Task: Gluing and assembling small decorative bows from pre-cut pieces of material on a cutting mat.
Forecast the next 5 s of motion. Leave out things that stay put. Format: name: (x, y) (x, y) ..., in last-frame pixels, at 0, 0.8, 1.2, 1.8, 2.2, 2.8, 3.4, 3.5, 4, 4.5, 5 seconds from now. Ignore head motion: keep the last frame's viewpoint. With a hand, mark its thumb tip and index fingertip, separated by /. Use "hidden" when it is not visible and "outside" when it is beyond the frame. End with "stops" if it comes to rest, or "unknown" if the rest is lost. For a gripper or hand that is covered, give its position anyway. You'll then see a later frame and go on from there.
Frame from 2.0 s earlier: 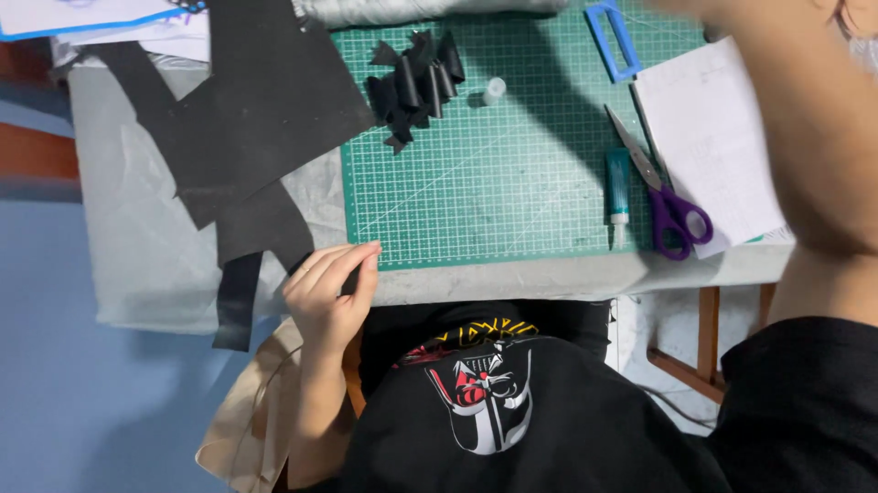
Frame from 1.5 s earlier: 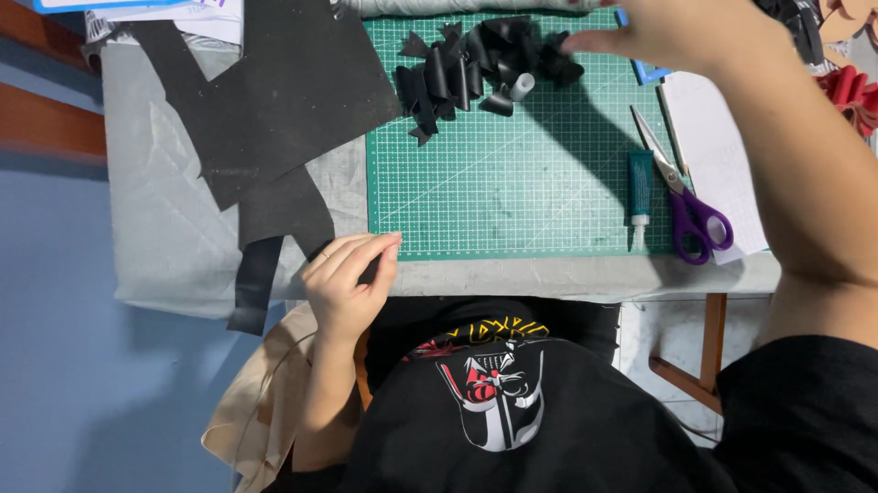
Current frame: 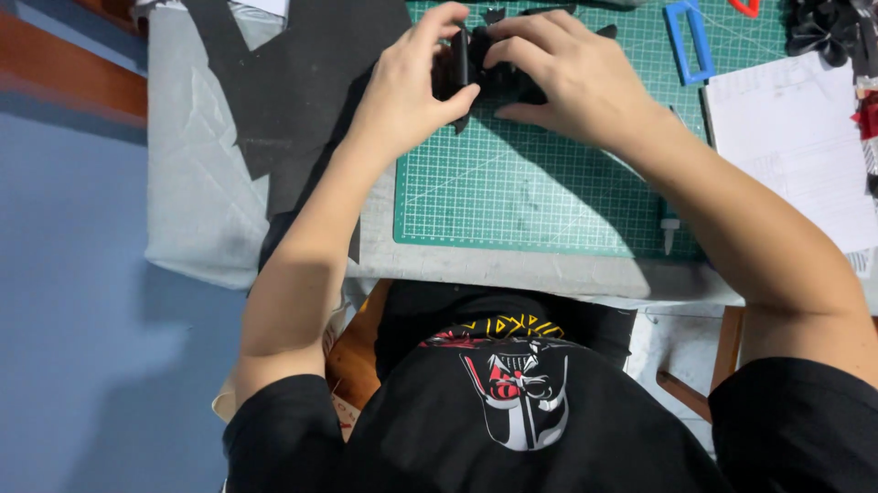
purple-handled scissors: (716, 188) (716, 188) (716, 188) (716, 188) (716, 188) (707, 194) (748, 222) (753, 220) (814, 222) (748, 176) (678, 103)
black looped bow: hidden (567, 109) (543, 199) stops
black looped bow: (460, 62) (483, 77) (529, 110) (561, 124) (555, 130) stops
black notched bow tail piece: hidden hidden hidden hidden (486, 117) (486, 117) (486, 117) (486, 117) (482, 119) (549, 113) (586, 146)
bunch of black bow pieces: (528, 48) (571, 47) stops
left hand: (468, 90)/(462, 10) (473, 99)/(482, 28) (519, 130)/(532, 61) (487, 119)/(502, 45) (469, 102)/(479, 36) (413, 94)/(421, 70) (469, 122)/(467, 105) (455, 101)/(459, 106) (455, 119)/(458, 106) (536, 144)/(546, 135) (563, 165)/(569, 155)
right hand: (517, 105)/(497, 58) (576, 137)/(599, 89) (557, 171)/(579, 101) (572, 133)/(579, 102) (766, 205)/(795, 190) (727, 254)/(746, 195) (755, 285)/(789, 222) (748, 287)/(788, 221) (757, 274)/(812, 212) (675, 200)/(706, 189) (599, 143)/(646, 119)

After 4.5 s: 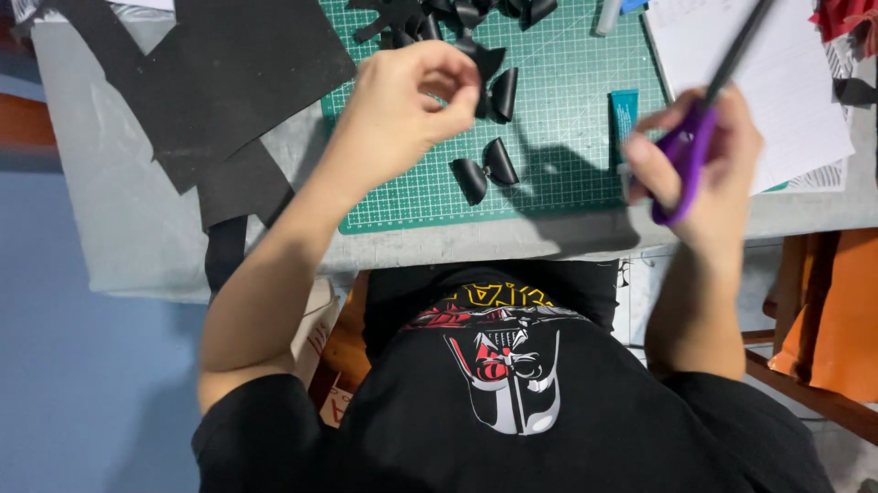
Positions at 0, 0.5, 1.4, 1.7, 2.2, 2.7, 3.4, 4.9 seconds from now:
purple-handled scissors: (707, 104) (617, 31) (637, 209) (635, 206) (632, 205) (629, 202) (684, 172) (655, 135)
black notched bow tail piece: (480, 62) (526, 95) (534, 114) (533, 123) (541, 130) (548, 136) hidden hidden
left hand: (471, 101)/(481, 88) (502, 123)/(507, 110) (511, 145)/(546, 103) (509, 155)/(546, 116) (518, 160)/(557, 123) (527, 162)/(565, 126) (486, 151)/(516, 107) (466, 217)/(466, 210)
right hand: (633, 141)/(665, 123) (541, 90)/(589, 54) (641, 279)/(668, 247) (641, 275)/(669, 241) (642, 274)/(670, 241) (643, 279)/(665, 240) (677, 225)/(704, 204) (514, 172)/(496, 158)

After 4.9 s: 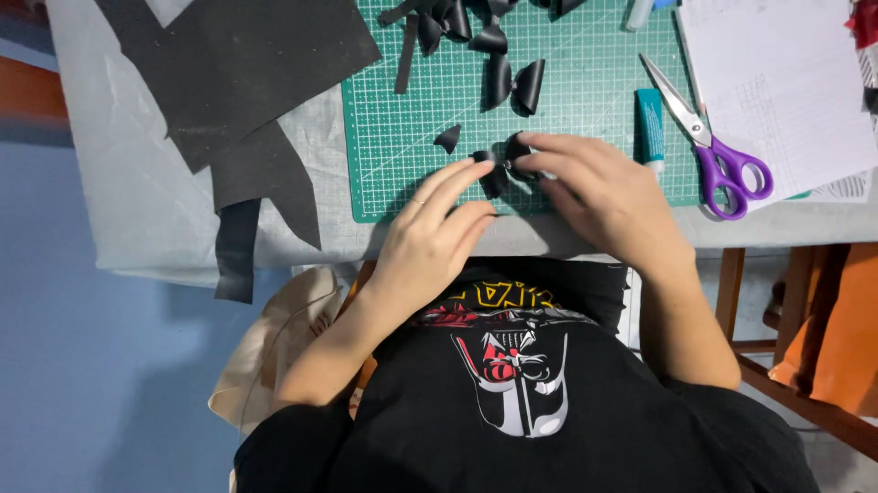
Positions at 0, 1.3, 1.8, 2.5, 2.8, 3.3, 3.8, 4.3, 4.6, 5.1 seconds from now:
teal glue tube: (650, 131) (650, 131) (635, 128) (639, 226) (634, 238) (624, 246) (623, 252) (624, 259) (631, 256) (658, 147)
black notched bow tail piece: hidden (458, 193) (493, 193) (528, 200) (529, 201) (531, 203) (531, 205) (534, 207) (537, 208) (536, 198)
left hand: (492, 213)/(493, 206) (457, 199)/(463, 189) (491, 209)/(491, 197) (522, 217)/(521, 214) (524, 217)/(522, 214) (525, 220)/(526, 217) (525, 222)/(526, 217) (527, 225)/(528, 220) (530, 225)/(530, 223) (530, 216)/(530, 205)
right hand: (545, 170)/(528, 156) (552, 163)/(560, 117) (638, 142)/(652, 99) (697, 247)/(715, 224) (685, 258)/(710, 244) (667, 279)/(697, 258) (666, 292)/(687, 277) (660, 318)/(688, 290) (663, 293)/(695, 281) (663, 131)/(669, 103)

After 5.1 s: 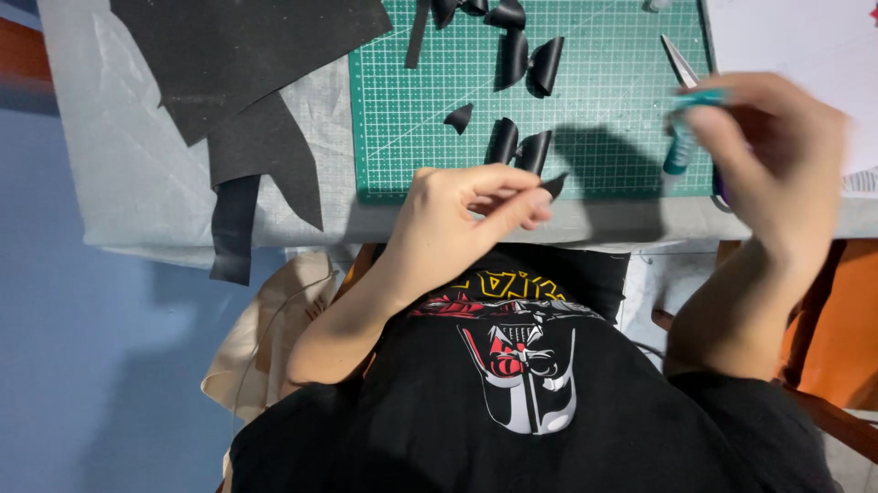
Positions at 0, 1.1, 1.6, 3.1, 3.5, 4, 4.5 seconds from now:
teal glue tube: (683, 134) (672, 115) stops
black looped bow: (519, 148) (519, 148) (519, 148) (519, 148) (527, 140) (531, 138) (535, 138)
black notched bow tail piece: (553, 186) (558, 180) (557, 230) (643, 148) (565, 136) (550, 147) (550, 152)
left hand: (543, 205)/(544, 193) (545, 187)/(558, 188) (517, 223)/(517, 203) (510, 180)/(517, 148) (542, 232)/(544, 162) (540, 244)/(549, 170) (534, 243)/(542, 183)
right hand: (684, 117)/(692, 87) (567, 178)/(567, 178) (624, 195)/(638, 182) (653, 145)/(707, 144) (579, 134)/(629, 107) (557, 154)/(602, 120) (557, 161)/(603, 126)

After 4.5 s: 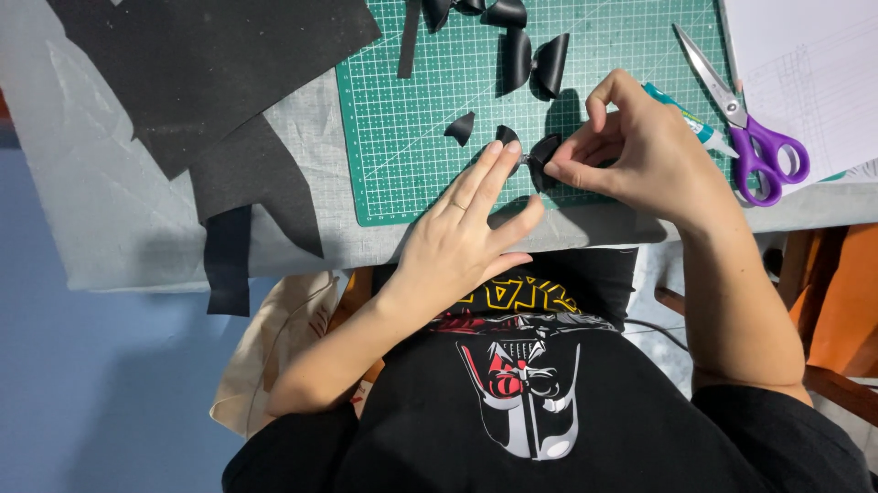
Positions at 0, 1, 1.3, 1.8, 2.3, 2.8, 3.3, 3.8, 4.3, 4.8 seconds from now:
left hand: (533, 257)/(538, 199) (528, 258)/(533, 185) (528, 258)/(535, 186) stops
right hand: (553, 172)/(600, 135) (552, 172)/(599, 140) (551, 172)/(601, 143) (548, 177)/(592, 148) (545, 179)/(586, 149) (578, 186)/(540, 159) (565, 194)/(535, 156) (618, 182)/(620, 198) (542, 222)/(538, 162) (538, 225)/(537, 163)

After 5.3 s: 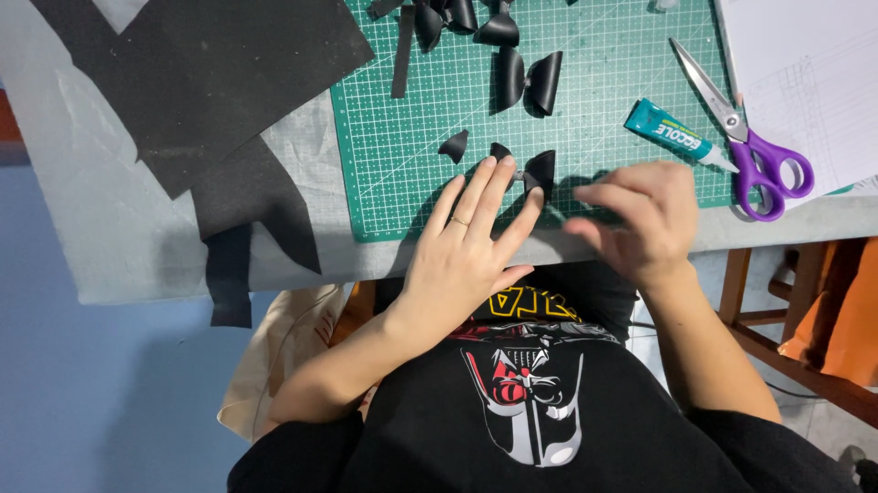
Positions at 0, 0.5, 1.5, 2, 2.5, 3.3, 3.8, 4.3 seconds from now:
right hand: (558, 217)/(585, 188) (558, 270)/(551, 187) (532, 268)/(534, 177) (530, 264)/(535, 178) (531, 265)/(535, 179) (555, 226)/(551, 189) (535, 235)/(537, 174) (637, 230)/(674, 229)

